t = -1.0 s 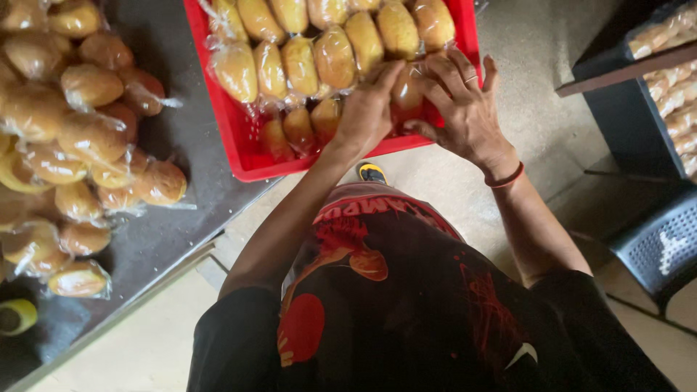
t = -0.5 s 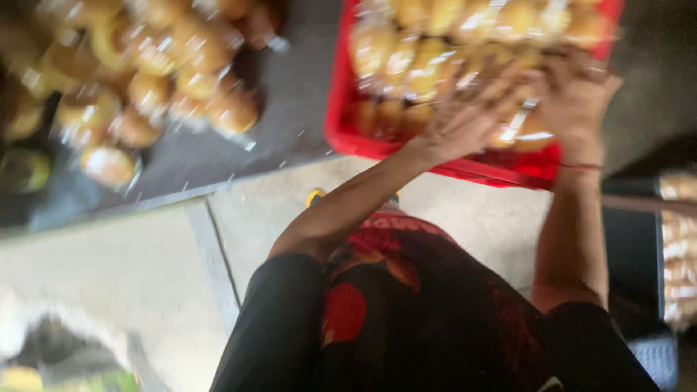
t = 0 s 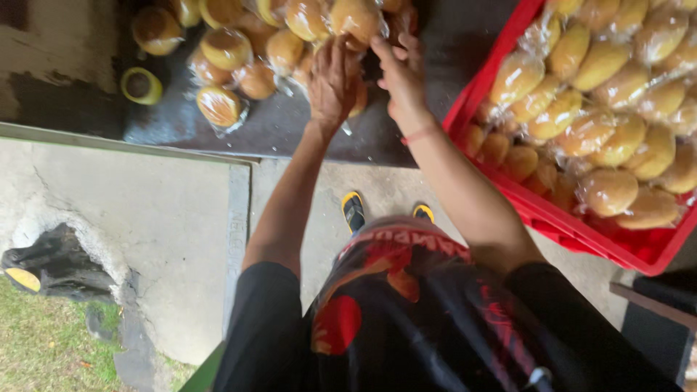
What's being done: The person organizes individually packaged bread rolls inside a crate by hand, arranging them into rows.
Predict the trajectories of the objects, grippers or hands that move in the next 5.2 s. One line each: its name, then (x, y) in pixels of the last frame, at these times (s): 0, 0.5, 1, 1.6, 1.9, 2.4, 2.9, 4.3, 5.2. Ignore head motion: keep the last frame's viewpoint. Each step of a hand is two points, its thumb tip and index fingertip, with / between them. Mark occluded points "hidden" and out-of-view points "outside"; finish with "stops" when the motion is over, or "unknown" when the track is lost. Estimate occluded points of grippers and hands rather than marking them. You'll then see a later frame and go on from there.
wrapped round bread roll: (608, 192) (608, 192) (608, 192) (608, 192) (608, 192) (608, 192) (608, 192) (608, 192) (612, 208)
wrapped golden bread roll: (355, 19) (378, 18) (343, 95) (519, 128) (559, 174) (557, 177) stops
wrapped yellow bread roll: hidden (331, 61) (302, 109) (447, 110) (536, 158) (523, 161) stops
wrapped brown-topped bread roll: (355, 98) (355, 98) (355, 98) (355, 98) (355, 98) (355, 98) (315, 73) hidden hidden
wrapped oval bread roll: (298, 65) (298, 65) (298, 65) (298, 65) (298, 65) (298, 65) hidden (498, 134) (504, 131)
left hand: (356, 70)/(340, 35) (355, 72)/(330, 28) (289, 117)/(301, 107) (438, 113)/(444, 99) (557, 162)/(550, 121) (510, 158)/(523, 140) (291, 70)/(283, 30) (478, 164)/(511, 107) (553, 191)/(590, 150)
right hand: (377, 39)/(388, 24) (371, 11)/(394, 4) (348, 98)/(349, 90) (503, 147)/(541, 115) (536, 167)/(590, 171) (542, 161)/(564, 146) (330, 75)/(340, 62) (491, 144)/(522, 113) (579, 215)/(622, 187)

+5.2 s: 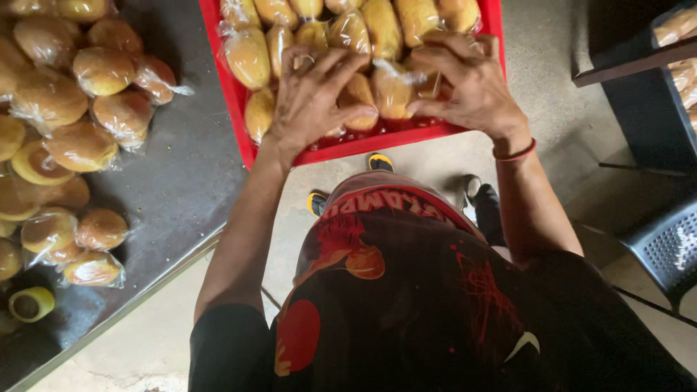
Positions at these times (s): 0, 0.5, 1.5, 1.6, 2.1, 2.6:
red plastic crate: (354, 71) (354, 71) (354, 71) (354, 71) outside outside
left hand: (371, 110)/(363, 52) (439, 121)/(431, 69) (381, 48)/outside (342, 72)/(307, 18) (250, 83)/(213, 60) (283, 103)/(268, 95)
right hand: (408, 111)/(418, 58) (455, 75)/(441, 55) (440, 11)/outside (439, 39)/outside (498, 30)/outside (550, 40)/(554, 10)

